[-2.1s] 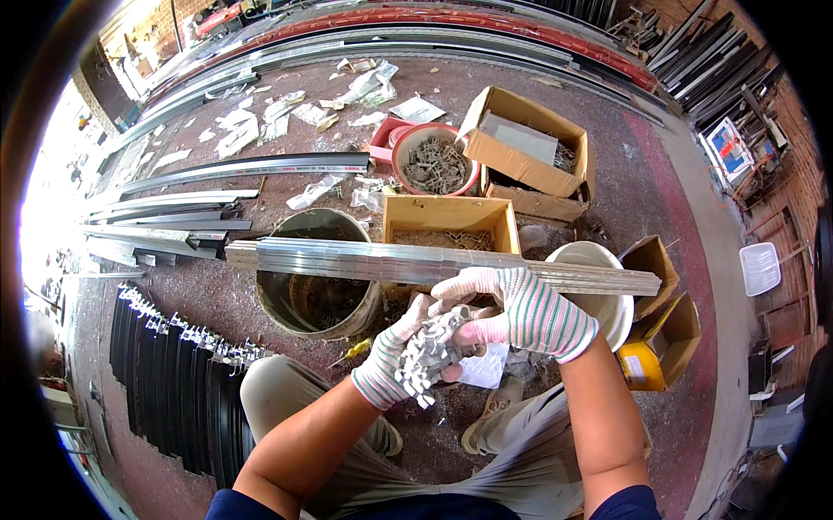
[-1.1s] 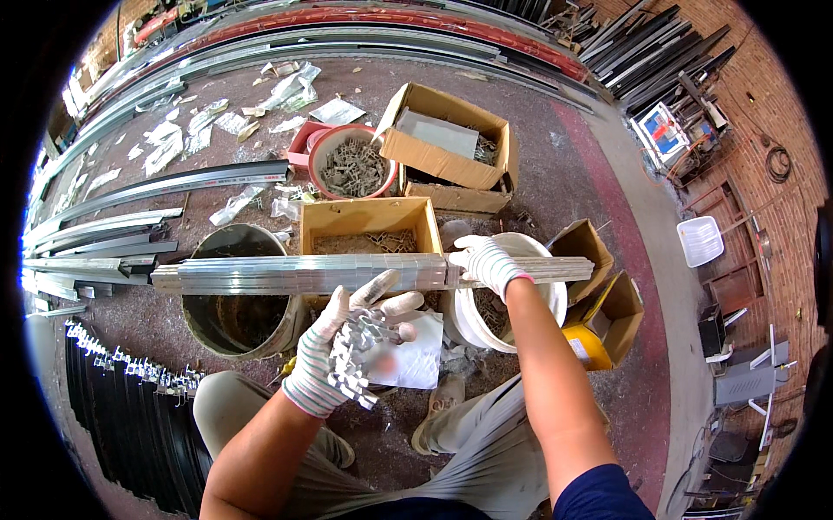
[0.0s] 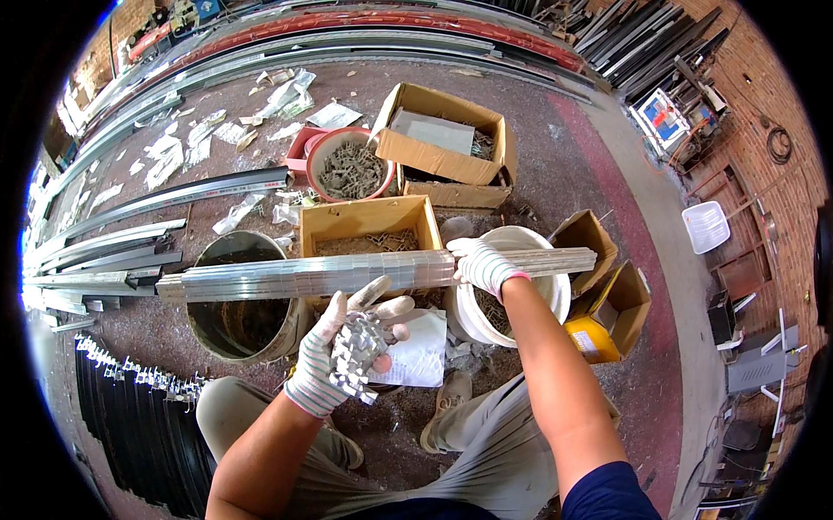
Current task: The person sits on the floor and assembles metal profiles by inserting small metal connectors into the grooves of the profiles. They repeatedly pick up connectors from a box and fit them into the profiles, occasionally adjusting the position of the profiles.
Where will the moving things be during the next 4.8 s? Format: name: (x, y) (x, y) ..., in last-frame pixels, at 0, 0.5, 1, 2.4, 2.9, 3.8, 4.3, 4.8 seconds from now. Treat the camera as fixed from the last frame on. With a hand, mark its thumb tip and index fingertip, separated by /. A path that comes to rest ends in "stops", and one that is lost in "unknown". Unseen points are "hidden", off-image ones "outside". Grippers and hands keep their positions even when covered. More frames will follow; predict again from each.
bunch of small metal connectors: (358, 351) (353, 338) (335, 302) (327, 304) (331, 303) (353, 303) stops
left hand: (332, 288)/(384, 284) (315, 280)/(360, 275) (299, 275)/(342, 268) (289, 278)/(340, 269) (293, 278)/(339, 267) (344, 290)/(344, 270) (357, 309)/(347, 272) (358, 320)/(351, 281)
right hand: (451, 260)/(444, 254) (382, 323)/(371, 278) (362, 322)/(354, 294) (347, 351)/(348, 318) (361, 321)/(367, 298) (377, 289)/(366, 282) (380, 303)/(375, 308) (367, 316)/(372, 326)

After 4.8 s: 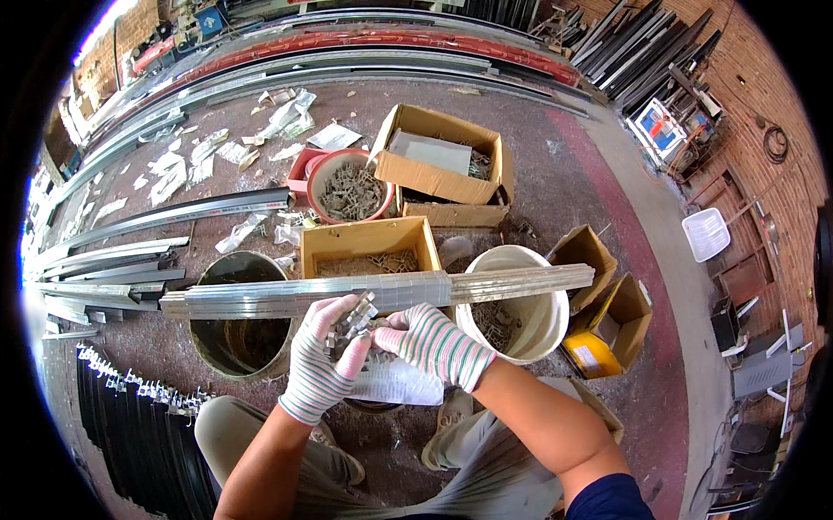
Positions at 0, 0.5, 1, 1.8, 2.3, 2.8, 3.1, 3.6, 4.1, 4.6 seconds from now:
bunch of small metal connectors: (354, 325) (354, 319) (354, 318) (319, 309) (305, 294) (300, 298) (306, 300) (310, 303) (348, 328) (365, 335)
small stack of metal connectors: hidden hidden hidden (380, 299) (461, 274) (463, 280) hidden hidden hidden hidden
left hand: (362, 338)/(355, 301) (357, 329)/(341, 291) (359, 328)/(343, 291) (317, 304)/(309, 273) (277, 277)/(301, 266) (272, 282)/(295, 268) (280, 284)/(302, 269) (288, 286)/(312, 273) (319, 295)/(360, 295) (337, 299)/(381, 307)
right hand: (371, 335)/(376, 345) (371, 324)/(374, 334) (379, 308)/(370, 324) (395, 291)/(390, 314) (463, 278)/(475, 282) (463, 291)/(471, 287) (458, 289)/(465, 281) (462, 286)/(461, 282) (401, 286)/(395, 263) (397, 310)/(384, 279)

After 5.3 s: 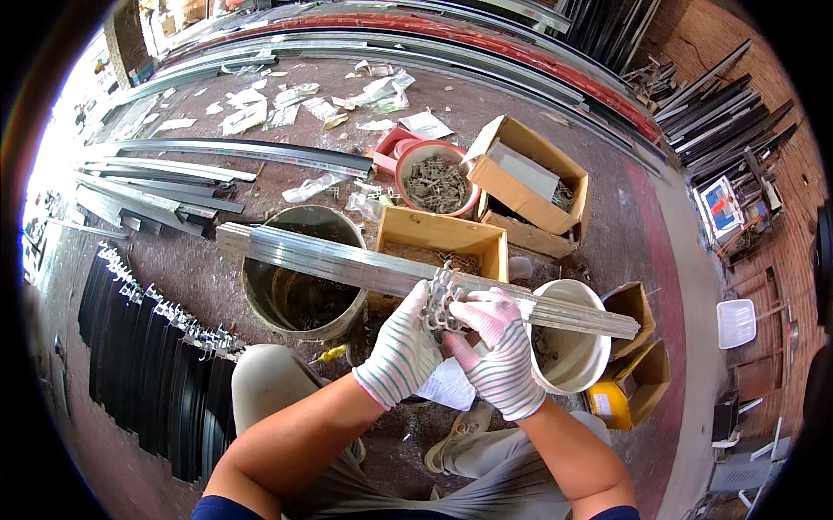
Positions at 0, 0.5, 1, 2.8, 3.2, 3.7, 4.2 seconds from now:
small stack of metal connectors: hidden hidden (544, 254) (529, 302) (527, 302) hidden hidden
right hand: (447, 343)/(454, 309) (457, 342)/(462, 303) (548, 281)/(561, 254) (535, 304)/(532, 298) (536, 310)/(533, 295) (521, 327)/(524, 332) (524, 328)/(527, 329)

